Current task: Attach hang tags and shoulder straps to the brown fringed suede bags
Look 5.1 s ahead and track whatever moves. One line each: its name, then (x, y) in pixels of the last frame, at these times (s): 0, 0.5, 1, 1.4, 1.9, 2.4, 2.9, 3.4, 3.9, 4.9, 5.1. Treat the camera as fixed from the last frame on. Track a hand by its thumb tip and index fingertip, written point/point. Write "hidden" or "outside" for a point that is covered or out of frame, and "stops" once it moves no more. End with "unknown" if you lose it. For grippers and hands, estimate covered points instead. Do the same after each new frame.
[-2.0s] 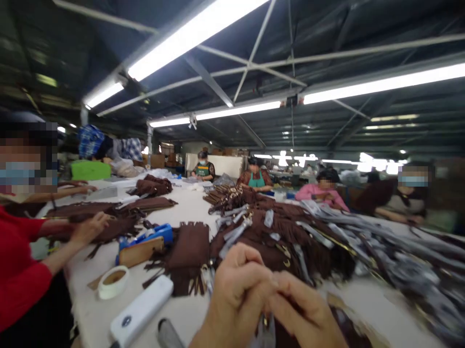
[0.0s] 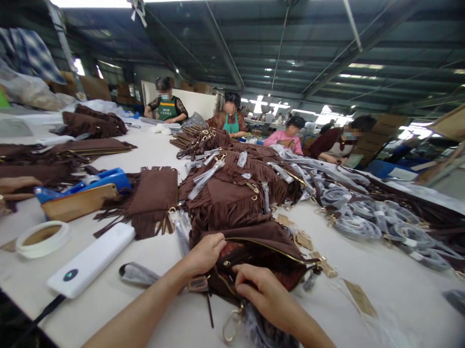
coiled shoulder strap in plastic wrap: (263, 331) (273, 324) (269, 322) (268, 321) (267, 316) (265, 316) (262, 320) (286, 312) stops
left hand: (227, 240)/(229, 251) (222, 260)/(226, 255) (222, 254)/(228, 241) (221, 254)/(223, 246) (222, 251)/(221, 239) (223, 254)/(223, 244) (224, 255)/(225, 247) (232, 252)/(242, 255) (250, 265)/(245, 255) (250, 263)/(244, 269) (249, 263)/(244, 271)
right hand: (242, 288)/(243, 299) (241, 278)/(248, 288) (233, 267)/(241, 277) (234, 265)/(243, 275) (239, 270)/(243, 279) (233, 259)/(234, 270) (227, 259)/(226, 263) (241, 258)/(238, 265) (243, 253)/(244, 262) (255, 255)/(254, 253) (253, 257)/(254, 257)

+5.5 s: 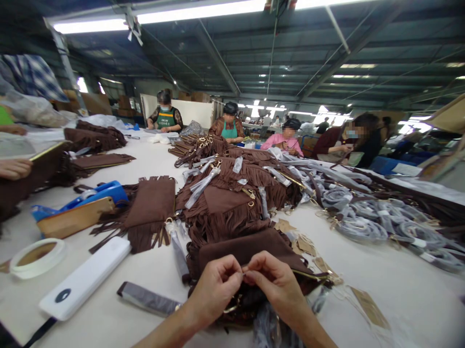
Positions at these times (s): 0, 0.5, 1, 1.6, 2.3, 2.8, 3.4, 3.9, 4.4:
brown fringed suede bag: (247, 263) (243, 264) (249, 260) (229, 244) (225, 258) (234, 262) (246, 267) (246, 261) (241, 261)
coiled shoulder strap in plastic wrap: (275, 327) (275, 327) (279, 344) (274, 325) hidden hidden hidden hidden hidden
left hand: (242, 275)/(239, 283) (241, 273)/(240, 283) (222, 291)/(233, 289) (248, 290)/(249, 295) (236, 311)/(243, 301) unknown
right hand: (244, 271)/(250, 276) (249, 269)/(246, 274) outside/(273, 338) (274, 317)/(271, 303) unknown

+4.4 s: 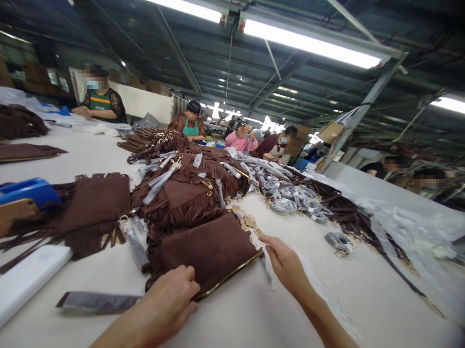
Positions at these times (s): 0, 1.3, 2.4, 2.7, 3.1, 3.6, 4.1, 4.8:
brown fringed suede bag: (203, 251) (198, 253) (204, 263) (202, 261) (202, 261) (202, 261) (202, 261) (224, 270)
kraft paper hang tag with string: hidden hidden (250, 223) (235, 211) (237, 208) (249, 204) (244, 262) (188, 322)
left hand: (195, 304)/(200, 306) (268, 259)/(263, 257) (180, 295)/(194, 278) unknown
right hand: (265, 251)/(253, 244) (263, 267)/(271, 261) (255, 219)/(257, 221) (235, 210)/(236, 208) (236, 201)/(237, 200) (246, 202)/(247, 205) (249, 253)/(250, 238) (146, 297)/(139, 303)

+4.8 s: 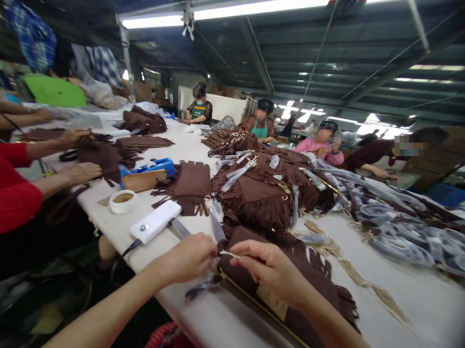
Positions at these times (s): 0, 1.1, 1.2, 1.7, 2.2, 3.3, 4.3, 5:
brown fringed suede bag: (280, 280) (293, 284) (292, 285) (295, 289) (294, 287) (295, 284) (289, 275) (278, 262)
kraft paper hang tag with string: (272, 301) hidden hidden hidden hidden hidden (266, 294) (266, 291)
left hand: (212, 256)/(218, 261) (213, 270)/(230, 260) (216, 270)/(230, 261) (228, 261)/(230, 271) (235, 263)/(235, 268) (213, 263)/(220, 270) (210, 260)/(225, 254) (213, 259)/(222, 260)
right hand: (237, 259)/(231, 261) (233, 262)/(234, 274) (233, 262)/(234, 274) (234, 261)/(233, 272) (235, 259)/(238, 272) (236, 268)/(238, 278) (232, 261)/(233, 268) (227, 262)/(225, 264)

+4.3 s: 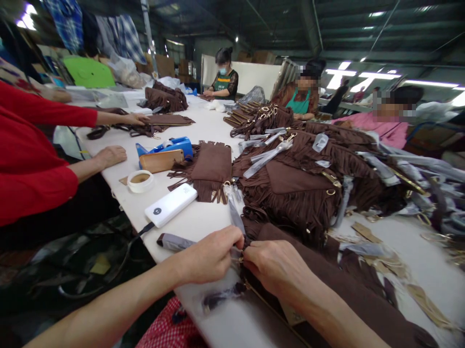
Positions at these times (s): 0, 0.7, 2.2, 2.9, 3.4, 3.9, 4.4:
brown fringed suede bag: (323, 288) (308, 273) (319, 278) stops
kraft paper hang tag with string: (292, 311) (292, 309) hidden (249, 260) (261, 274) hidden hidden
left hand: (223, 257)/(241, 254) (227, 258)/(238, 263) (236, 252)/(235, 261) (240, 251)/(238, 258) (243, 251)/(243, 257) (239, 258)/(247, 252) (245, 263)/(257, 264)
right hand: (249, 260)/(250, 267) (244, 260)/(241, 262) (262, 263)/(253, 264) (240, 244)/(241, 256) (253, 244)/(252, 254) (267, 266)/(263, 273) (248, 257)/(245, 260)

